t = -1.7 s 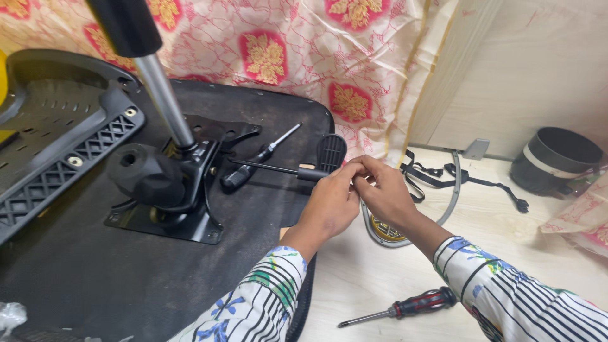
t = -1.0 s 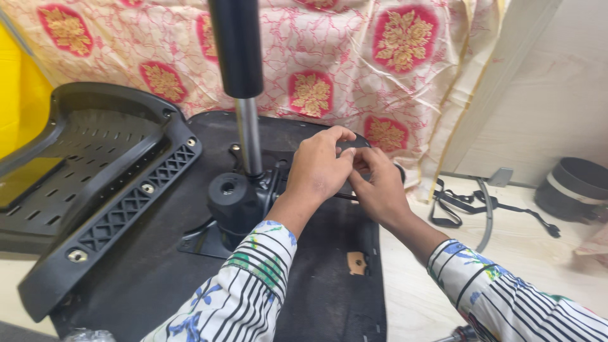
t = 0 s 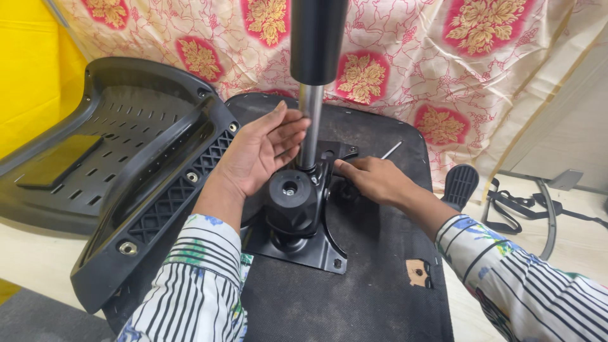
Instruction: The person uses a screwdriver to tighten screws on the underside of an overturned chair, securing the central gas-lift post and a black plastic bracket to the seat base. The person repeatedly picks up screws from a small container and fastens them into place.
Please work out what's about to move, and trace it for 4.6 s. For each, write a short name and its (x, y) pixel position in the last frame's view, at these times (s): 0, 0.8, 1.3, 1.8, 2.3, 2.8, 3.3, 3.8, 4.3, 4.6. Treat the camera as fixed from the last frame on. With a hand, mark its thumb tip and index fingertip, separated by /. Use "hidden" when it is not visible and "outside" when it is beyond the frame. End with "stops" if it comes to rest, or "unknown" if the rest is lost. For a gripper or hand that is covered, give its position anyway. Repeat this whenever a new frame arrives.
black-handled screwdriver: (380, 160) (334, 124) (325, 124) (316, 112) (313, 102) (310, 100) (309, 95) (309, 92) (309, 90) (299, 87)
left hand: (280, 107)/(299, 115) (280, 150)/(272, 128) (274, 146)/(278, 131) (273, 146)/(281, 132) (272, 149)/(283, 134) (276, 149)/(277, 132) stops
right hand: (338, 163)/(349, 171) (342, 116)/(353, 109) (320, 117)/(340, 99) (309, 94)/(316, 103) (323, 80)/(324, 78) (306, 68)/(319, 61) (309, 68)/(315, 70) (305, 75)/(314, 66) (306, 74)/(315, 87) (287, 68)/(304, 43)

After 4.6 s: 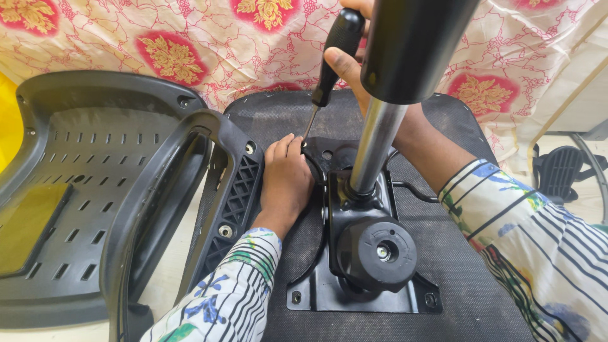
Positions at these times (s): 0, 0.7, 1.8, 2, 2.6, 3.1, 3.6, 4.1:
left hand: (302, 158)/(298, 137) (305, 158)/(284, 136) (307, 159)/(290, 137) stops
right hand: (325, 54)/(346, 12) (333, 70)/(354, 24) (332, 71)/(350, 81) (331, 71)/(351, 83) (330, 72)/(346, 80) (331, 70)/(346, 73) (326, 69)/(346, 86) (321, 47)/(334, 26)

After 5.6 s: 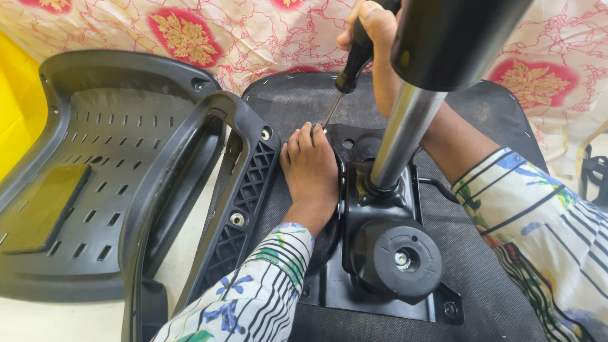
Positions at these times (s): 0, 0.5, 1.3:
right hand: (366, 2)/(347, 28) outside/(351, 1) outside/(370, 7)

